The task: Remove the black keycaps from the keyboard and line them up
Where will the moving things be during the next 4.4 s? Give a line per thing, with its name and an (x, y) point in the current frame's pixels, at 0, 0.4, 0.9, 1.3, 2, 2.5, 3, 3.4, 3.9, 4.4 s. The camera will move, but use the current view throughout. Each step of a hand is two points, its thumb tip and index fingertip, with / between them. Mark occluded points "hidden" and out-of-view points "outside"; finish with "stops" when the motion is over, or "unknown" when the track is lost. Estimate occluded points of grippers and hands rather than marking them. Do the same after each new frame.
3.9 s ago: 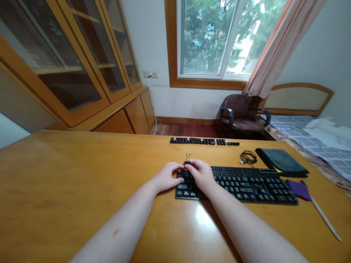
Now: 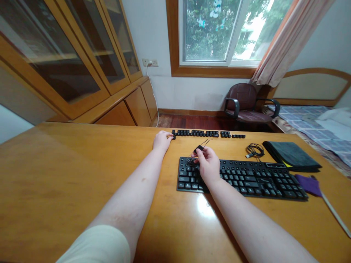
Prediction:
wire keycap puller with black handle: (199, 149) (199, 150) (198, 149) (198, 150) (198, 149) (198, 149) (198, 149) (198, 150) (198, 153) (191, 155)
left hand: (172, 137)/(172, 136) (173, 137)/(173, 135) (174, 137)/(174, 136) (173, 138)/(173, 136) (173, 137)/(172, 133) (172, 138)/(173, 135) (172, 139)/(173, 135) (173, 139)/(172, 134) (186, 159)/(189, 154) (190, 172)/(190, 166)
right hand: (198, 149)/(197, 151) (198, 150)/(196, 151) (197, 150)/(196, 151) (196, 150)/(195, 150) (196, 150)/(195, 151) (196, 150)/(195, 151) (196, 150)/(195, 151) (196, 150)/(196, 151) (196, 153)/(195, 154) (190, 158)/(189, 160)

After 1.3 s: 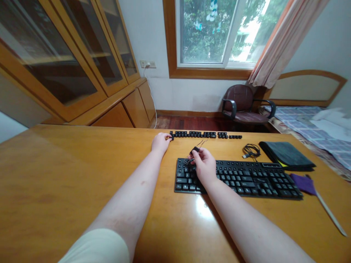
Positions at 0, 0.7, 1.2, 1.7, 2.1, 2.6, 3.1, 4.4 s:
wire keycap puller with black handle: (195, 150) (195, 150) (195, 150) (195, 150) (195, 151) (195, 154) (189, 156) (192, 156)
left hand: (171, 139)/(171, 137) (171, 139)/(170, 135) (170, 139)/(171, 136) (170, 140)/(170, 137) (170, 140)/(170, 136) (184, 160)/(186, 155) (188, 173)/(188, 167) (189, 173)/(190, 167)
right hand: (194, 151)/(193, 151) (194, 151)/(193, 152) (193, 151)/(193, 152) (193, 151)/(193, 152) (193, 151)/(193, 152) (193, 154)/(193, 155) (187, 159)/(187, 161) (190, 157)/(190, 160)

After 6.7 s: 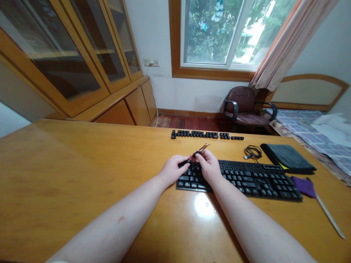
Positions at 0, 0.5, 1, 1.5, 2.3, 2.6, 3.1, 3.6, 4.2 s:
black keycap: hidden hidden hidden (191, 165) (192, 168) (192, 166) (191, 166) (190, 161) (186, 158)
left hand: (189, 164)/(192, 159) (190, 166)/(192, 159) (190, 167)/(189, 158) (191, 168)/(189, 163) (193, 172)/(190, 168) (192, 170)/(189, 167) (192, 170)/(188, 166) (190, 165)/(189, 160) (187, 161)/(185, 156)
right hand: (196, 154)/(195, 154) (196, 153)/(195, 154) (195, 155)/(194, 155) (198, 150)/(197, 153) (197, 152)/(197, 155) (198, 151)/(197, 154) (199, 151)/(200, 152) (201, 149)/(201, 152) (201, 149)/(203, 152)

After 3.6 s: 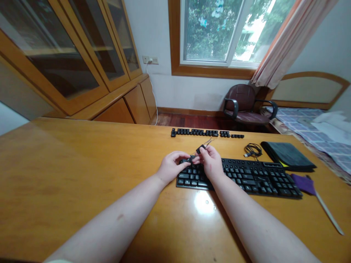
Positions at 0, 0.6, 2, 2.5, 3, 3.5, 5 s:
black keycap: (190, 160) (186, 157) (180, 142) (180, 142) (180, 140) (179, 140) (178, 137)
left hand: (190, 164)/(189, 159) (187, 160)/(185, 155) (179, 144)/(181, 142) (180, 144)/(182, 140) (179, 140)/(179, 138) (178, 144)/(178, 143) (179, 144)/(178, 140)

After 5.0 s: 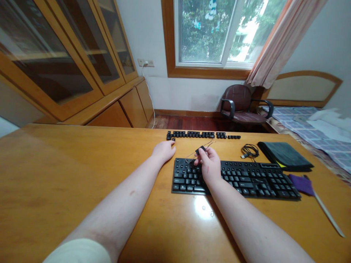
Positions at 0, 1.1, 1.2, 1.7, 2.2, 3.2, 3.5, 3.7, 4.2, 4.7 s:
wire keycap puller with black handle: (200, 150) (200, 150) (200, 150) (201, 150) (197, 151) (190, 159) (193, 155) (194, 154) (193, 155) (190, 161)
left hand: (175, 147)/(174, 143) (174, 146)/(173, 142) (175, 146)/(173, 142) (175, 146)/(173, 141) (177, 144)/(179, 142) (191, 174)/(190, 168) (191, 173)/(189, 170) (191, 172)/(189, 170) (190, 171)/(190, 169) (186, 168)/(190, 170)
right hand: (200, 149)/(200, 152) (200, 149)/(200, 152) (200, 149)/(200, 152) (201, 149)/(201, 152) (197, 150)/(197, 152) (189, 162)/(189, 164) (192, 156)/(192, 160) (192, 156)/(192, 159) (192, 157)/(192, 161) (189, 166)/(188, 167)

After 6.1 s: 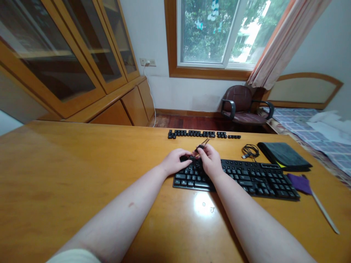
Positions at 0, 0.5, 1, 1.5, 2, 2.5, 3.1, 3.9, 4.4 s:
black keycap: (190, 157) (190, 154) (186, 153) (178, 148) (176, 147) (177, 148) (176, 147) (177, 142) (178, 140)
left hand: (191, 161)/(193, 156) (189, 155)/(192, 153) (188, 154)/(187, 152) (177, 149)/(179, 146) (174, 149)/(178, 144) (176, 149)/(178, 148) (175, 151)/(176, 151) (175, 150)/(177, 145) (176, 148)/(179, 143)
right hand: (198, 149)/(197, 149) (197, 150)/(195, 151) (195, 154)/(190, 154) (194, 153)/(190, 154) (194, 152)/(191, 152) stops

